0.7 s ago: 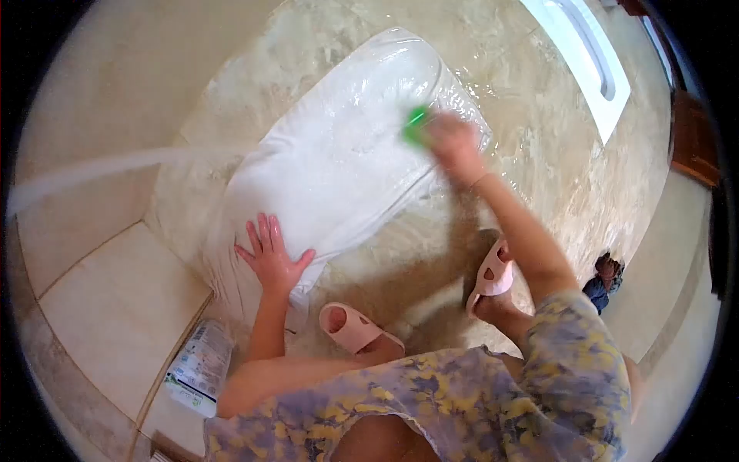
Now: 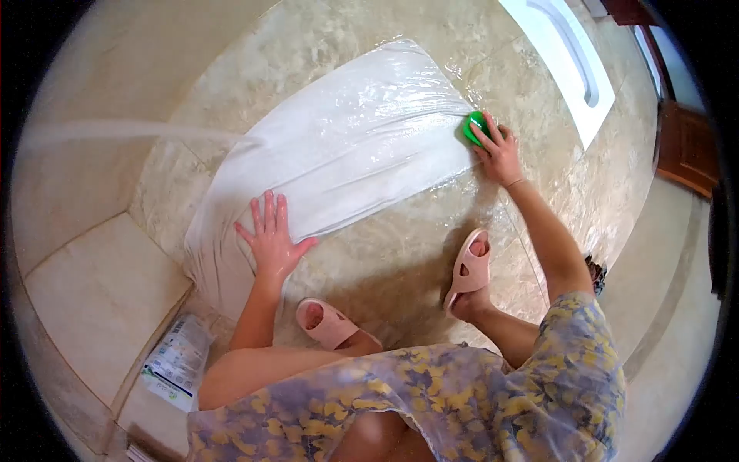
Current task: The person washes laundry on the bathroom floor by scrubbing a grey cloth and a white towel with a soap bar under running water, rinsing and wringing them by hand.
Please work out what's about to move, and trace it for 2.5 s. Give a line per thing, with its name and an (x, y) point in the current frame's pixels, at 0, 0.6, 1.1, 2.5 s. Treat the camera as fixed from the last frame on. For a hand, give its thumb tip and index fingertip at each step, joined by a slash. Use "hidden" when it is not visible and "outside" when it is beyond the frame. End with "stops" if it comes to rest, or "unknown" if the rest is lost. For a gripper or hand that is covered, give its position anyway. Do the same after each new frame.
wet white cloth: (330, 162) (319, 160) (320, 159) (337, 187)
green soap bar: (477, 128) (441, 117) (436, 85) (435, 43)
left hand: (313, 242)/(279, 197) (312, 224)/(284, 187) (285, 208)/(267, 175) (183, 252)/(178, 244)
right hand: (477, 145)/(470, 126) (437, 138)/(431, 117) (432, 100)/(431, 80) (449, 61)/(436, 27)

